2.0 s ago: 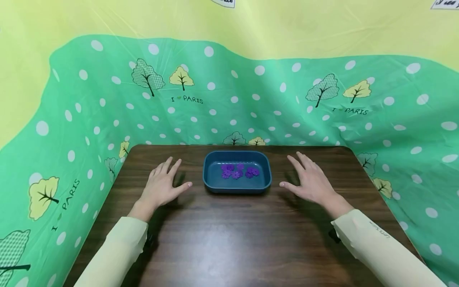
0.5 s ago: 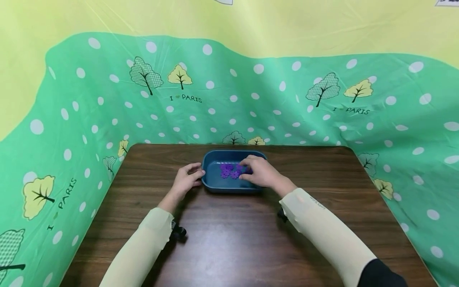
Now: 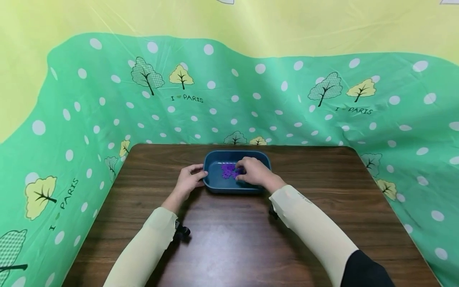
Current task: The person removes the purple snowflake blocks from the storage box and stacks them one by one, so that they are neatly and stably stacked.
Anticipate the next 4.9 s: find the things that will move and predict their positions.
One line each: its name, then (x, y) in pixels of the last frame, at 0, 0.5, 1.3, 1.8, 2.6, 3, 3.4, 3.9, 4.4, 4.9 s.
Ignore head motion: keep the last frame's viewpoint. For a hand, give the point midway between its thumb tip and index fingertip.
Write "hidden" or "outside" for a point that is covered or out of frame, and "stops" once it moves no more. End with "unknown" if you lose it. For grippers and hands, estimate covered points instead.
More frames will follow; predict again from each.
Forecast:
purple snowflake block: (236, 174) (236, 175) (236, 174) (237, 175) (237, 173) (246, 169) (257, 166) (273, 165) (283, 172) (286, 177)
right hand: (242, 174) (242, 176) (241, 176) (242, 177) (243, 175) (252, 170) (263, 168) (280, 167) (290, 174) (294, 178)

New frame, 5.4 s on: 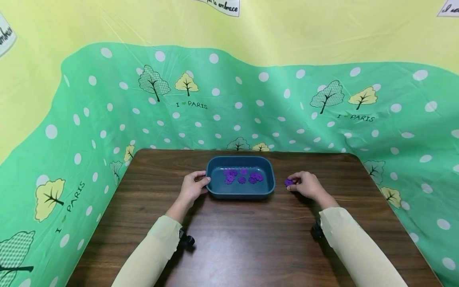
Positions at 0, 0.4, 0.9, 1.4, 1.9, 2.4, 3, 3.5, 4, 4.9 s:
right hand: (296, 183) (296, 183) (296, 182) (288, 170) (265, 167) (252, 175) (246, 181) (247, 182) (246, 182) (248, 178)

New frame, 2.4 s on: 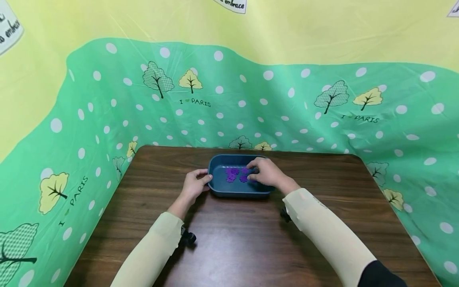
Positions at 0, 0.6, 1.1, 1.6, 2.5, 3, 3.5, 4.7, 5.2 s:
purple snowflake block: (244, 179) (243, 179) (243, 179) (243, 179) (244, 176) (257, 170) (279, 171) (291, 183) (290, 182)
right hand: (254, 174) (248, 180) (248, 181) (248, 181) (250, 177) (263, 172) (285, 172) (299, 184) (299, 184)

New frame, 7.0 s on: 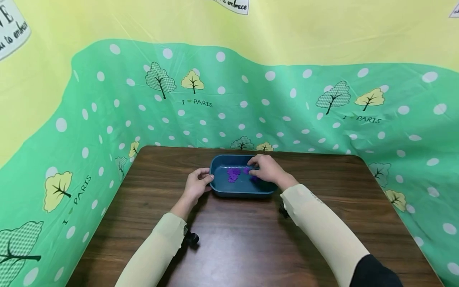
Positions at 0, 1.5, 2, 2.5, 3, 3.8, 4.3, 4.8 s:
purple snowflake block: (246, 171) (245, 171) (244, 173) (246, 174) (251, 170) (277, 168) (290, 178) (292, 182)
right hand: (255, 169) (251, 174) (251, 174) (253, 174) (257, 172) (284, 170) (299, 179) (301, 184)

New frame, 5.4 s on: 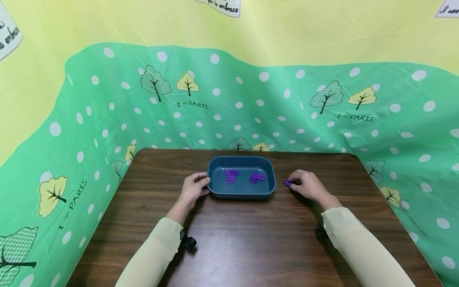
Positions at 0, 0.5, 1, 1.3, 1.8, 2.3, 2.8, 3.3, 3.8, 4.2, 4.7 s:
right hand: (297, 184) (297, 184) (297, 184) (298, 182) (294, 167) (271, 164) (260, 170) (261, 175) stops

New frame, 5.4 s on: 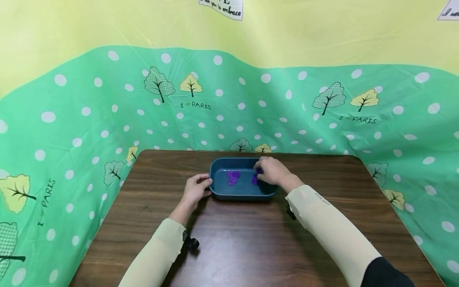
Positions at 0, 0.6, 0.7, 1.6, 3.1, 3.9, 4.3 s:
purple snowflake block: (259, 171) (263, 168) (265, 168) (285, 171) (291, 182) stops
right hand: (263, 173) (266, 170) (267, 170) (291, 173) (298, 185) stops

